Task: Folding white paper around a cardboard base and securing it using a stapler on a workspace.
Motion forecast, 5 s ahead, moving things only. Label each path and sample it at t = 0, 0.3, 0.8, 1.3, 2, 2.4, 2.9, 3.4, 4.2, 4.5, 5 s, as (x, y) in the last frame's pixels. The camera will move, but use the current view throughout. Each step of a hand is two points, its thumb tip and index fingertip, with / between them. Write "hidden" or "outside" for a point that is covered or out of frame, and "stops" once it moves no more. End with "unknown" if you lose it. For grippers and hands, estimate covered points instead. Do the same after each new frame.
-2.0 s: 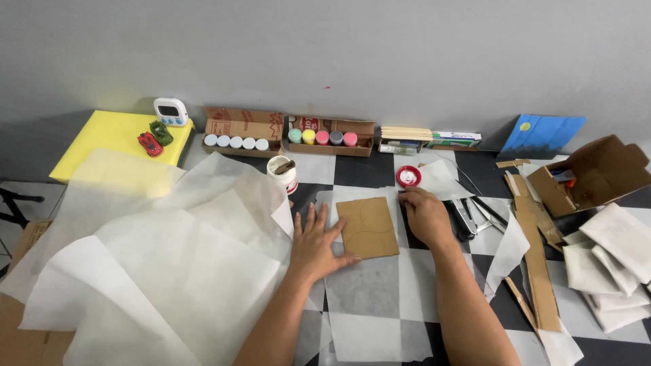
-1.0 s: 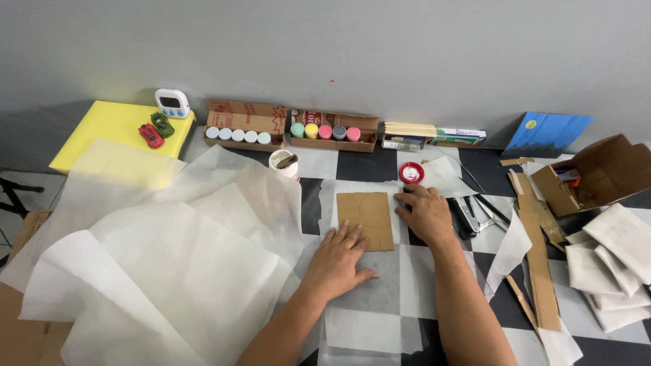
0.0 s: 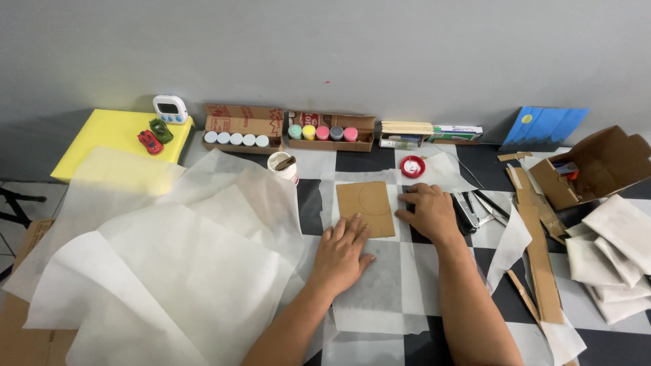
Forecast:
left hand: (374, 255)/(368, 229) (372, 257)/(368, 232) (351, 242)/(360, 234) (350, 242)/(361, 231) (391, 277)/(375, 241) (388, 275)/(373, 239) (351, 242)/(357, 205) (358, 249)/(366, 220) (359, 255)/(372, 238) (360, 256)/(371, 237) (360, 255)/(367, 234)
right hand: (401, 212)/(402, 200) (400, 216)/(399, 200) (399, 218)/(399, 199) (397, 222)/(402, 200) (397, 222)/(401, 200) (396, 222)/(402, 200) (396, 222)/(402, 200) (372, 239)/(369, 211) (367, 238)/(371, 212) stops

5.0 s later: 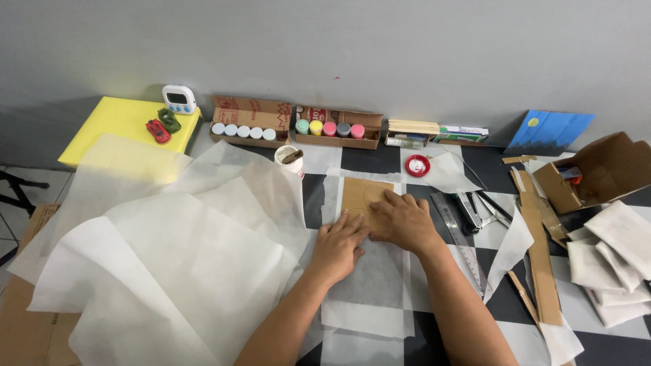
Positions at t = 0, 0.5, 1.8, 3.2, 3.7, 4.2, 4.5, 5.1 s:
left hand: (361, 251)/(369, 231) (330, 218)/(329, 193) (367, 240)/(374, 231) (368, 242)/(375, 236) (368, 233)/(375, 228) (363, 225)/(368, 198) (373, 234)/(366, 190) (380, 235)/(348, 186)
right hand: (366, 236)/(374, 208) (368, 240)/(374, 211) (372, 190)/(366, 174) (376, 182)/(371, 183) (375, 182)/(371, 186) (375, 203)/(372, 201) (377, 203)/(369, 193) (391, 205)/(393, 190)

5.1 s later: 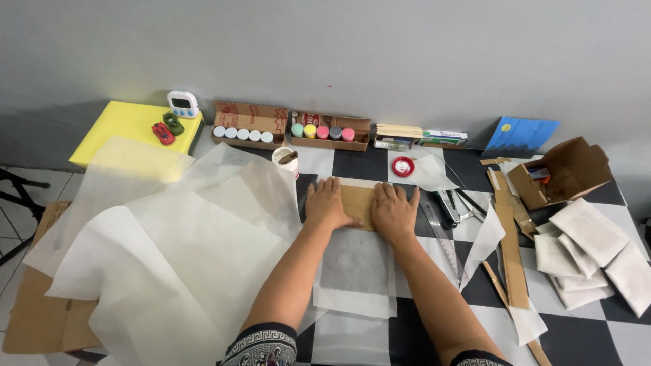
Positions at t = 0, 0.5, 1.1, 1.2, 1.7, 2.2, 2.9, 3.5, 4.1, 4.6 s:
small brown glue spreader: (288, 157) (288, 157) (288, 157) (288, 157) (316, 143) (354, 170) (377, 177) (354, 176) (348, 173) (380, 181)
left hand: (366, 225)/(337, 181) (364, 228)/(331, 185) (360, 222)/(357, 206) stops
right hand: (377, 199)/(379, 186) (377, 199)/(383, 185) (337, 175)/(339, 146) (307, 168)/(300, 138) (329, 132)/(329, 124) (361, 172)/(356, 165) (384, 174)/(376, 173) (362, 175)/(360, 171) (357, 174)/(350, 171) (394, 181)/(383, 181)

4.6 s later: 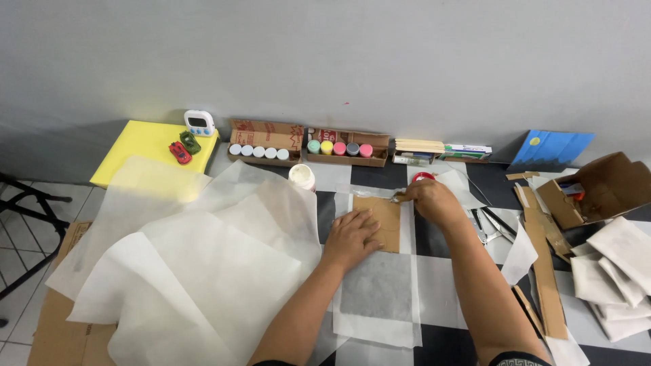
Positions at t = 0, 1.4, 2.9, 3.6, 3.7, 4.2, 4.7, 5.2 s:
small brown glue spreader: (399, 197) (300, 177) (371, 197) (356, 192) (359, 192) (366, 192) (383, 190) (340, 163)
left hand: (383, 242)/(378, 225) (369, 236)/(368, 235) (377, 241)/(378, 223) stops
right hand: (414, 198)/(402, 198) (303, 171)/(297, 173) (376, 195)/(370, 196) (363, 184)/(355, 188) (370, 185)/(362, 190) (373, 186)/(366, 190) (390, 186)/(383, 187) (350, 162)/(341, 161)

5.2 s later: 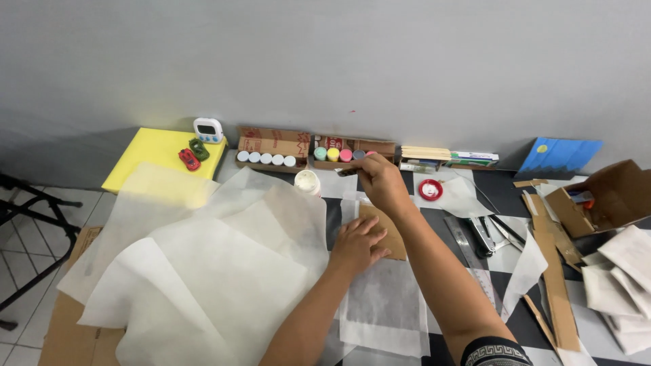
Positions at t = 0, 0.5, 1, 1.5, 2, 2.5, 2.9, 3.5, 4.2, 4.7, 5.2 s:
small brown glue spreader: (350, 171) (371, 172) (502, 217) (569, 219) (538, 207) stops
bundle of wooden popsicle sticks: (425, 153) (425, 153) (425, 153) (425, 153) (425, 153) (420, 153) (420, 151) (424, 153) (401, 198) (406, 201) (405, 204)
left hand: (385, 249)/(386, 232) (388, 249)/(388, 233) (384, 252)/(384, 233) (384, 250)/(381, 231) (385, 249)/(381, 232) (384, 247)/(384, 232) (384, 247)/(382, 234) (380, 243)/(379, 221) (396, 206)/(393, 217) (400, 210)/(398, 220) (401, 214)/(399, 224)
right hand: (360, 170)/(350, 169) (382, 181)/(383, 174) (501, 229)/(511, 227) (563, 236)/(573, 232) (537, 222)/(542, 217) (423, 163)/(427, 164) (422, 160)/(417, 166) (431, 159)/(420, 159) (402, 204)/(399, 201) (406, 209)/(402, 205) (408, 210)/(404, 210)

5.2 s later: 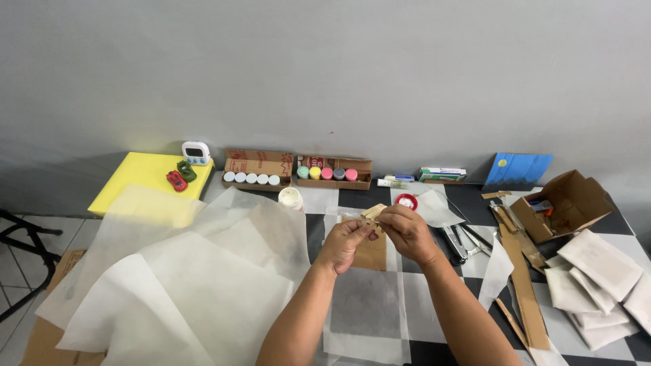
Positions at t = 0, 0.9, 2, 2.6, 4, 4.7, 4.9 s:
bundle of wooden popsicle sticks: (375, 213) (378, 206) (370, 229) (368, 233) (353, 213) (356, 207) (361, 206)
left hand: (374, 223)/(372, 233) (384, 240)/(382, 235) (375, 222)/(371, 228) (366, 211)/(368, 217) (344, 206)/(337, 206) (347, 202)/(345, 203) (339, 202)/(349, 201)
right hand: (380, 220)/(376, 221) (386, 214)/(384, 221) (378, 215)/(372, 208) (372, 223)/(381, 231) (426, 203)/(429, 197) (366, 227)/(366, 214) (373, 221)/(373, 210)

